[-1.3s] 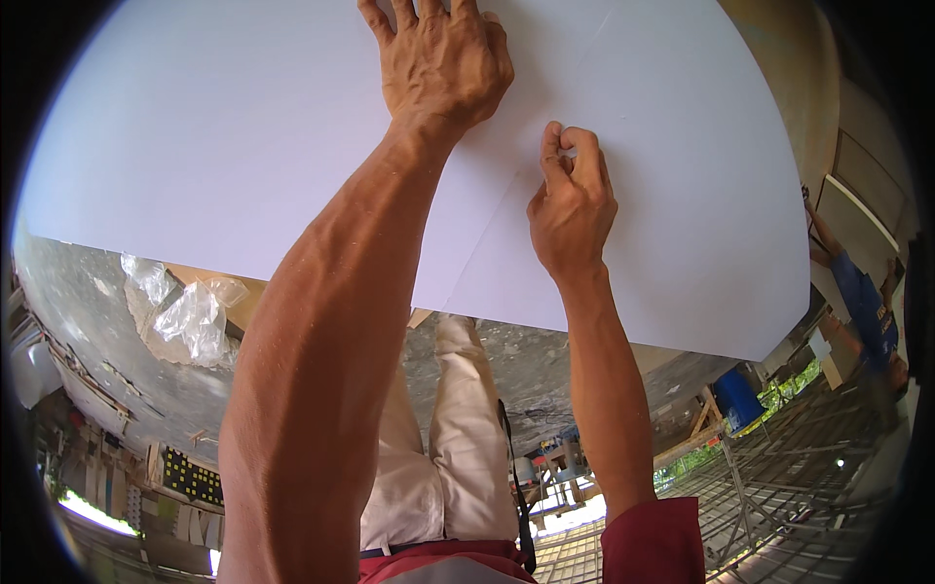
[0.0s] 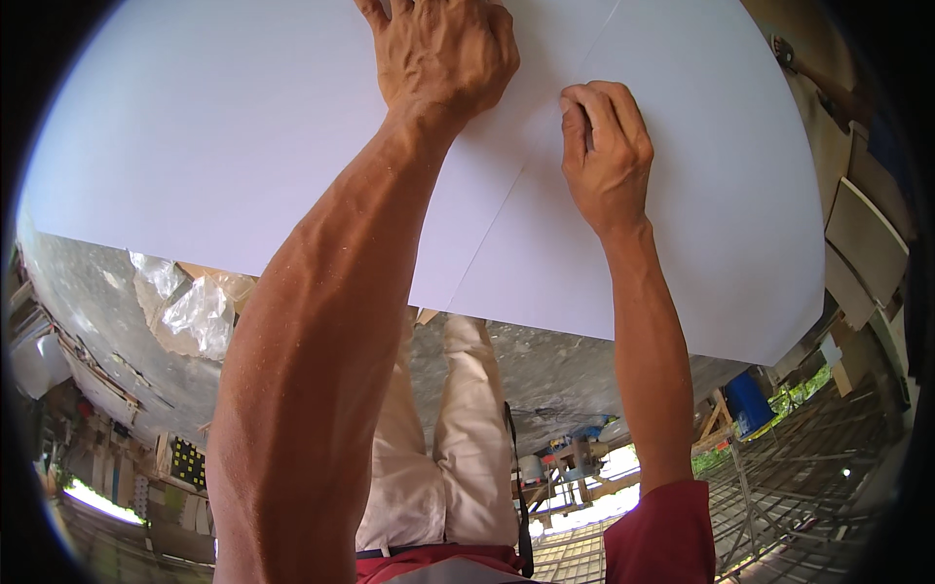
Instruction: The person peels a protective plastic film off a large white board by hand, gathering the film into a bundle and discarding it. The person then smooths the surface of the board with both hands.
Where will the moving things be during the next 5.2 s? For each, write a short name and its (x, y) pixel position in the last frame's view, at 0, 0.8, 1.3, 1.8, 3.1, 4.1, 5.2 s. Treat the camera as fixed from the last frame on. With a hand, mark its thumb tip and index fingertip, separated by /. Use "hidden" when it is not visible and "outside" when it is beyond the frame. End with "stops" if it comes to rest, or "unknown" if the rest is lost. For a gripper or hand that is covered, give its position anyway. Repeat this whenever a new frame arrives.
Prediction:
left hand: (481, 2)/outside (476, 2)/outside (470, 7)/outside (480, 5)/outside (504, 93)/(511, 46) outside unknown
right hand: (569, 111)/(569, 104) (552, 131)/(554, 126) (543, 149)/(559, 121) (535, 140)/(549, 115) (638, 153)/(667, 149) (632, 158)/(666, 151) (590, 149)/(600, 122)

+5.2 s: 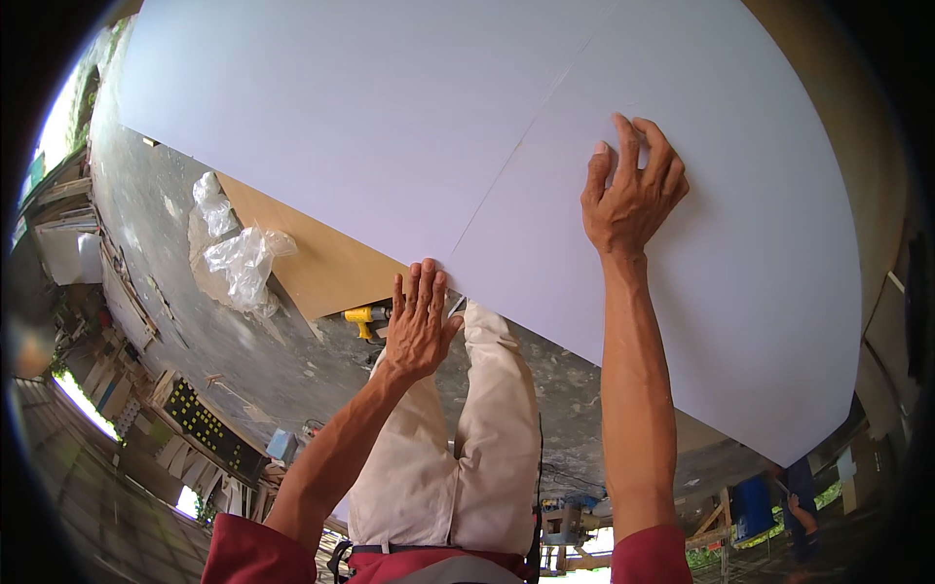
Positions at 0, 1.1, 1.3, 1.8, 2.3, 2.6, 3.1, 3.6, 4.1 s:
right hand: (611, 148)/(620, 121) (501, 206)/(505, 206) (526, 155)/(532, 158) (481, 331)/(487, 331) (498, 197)/(502, 194) (501, 211)/(504, 208) (480, 231)/(488, 226) (488, 220)/(494, 218) (484, 330)/(492, 326)

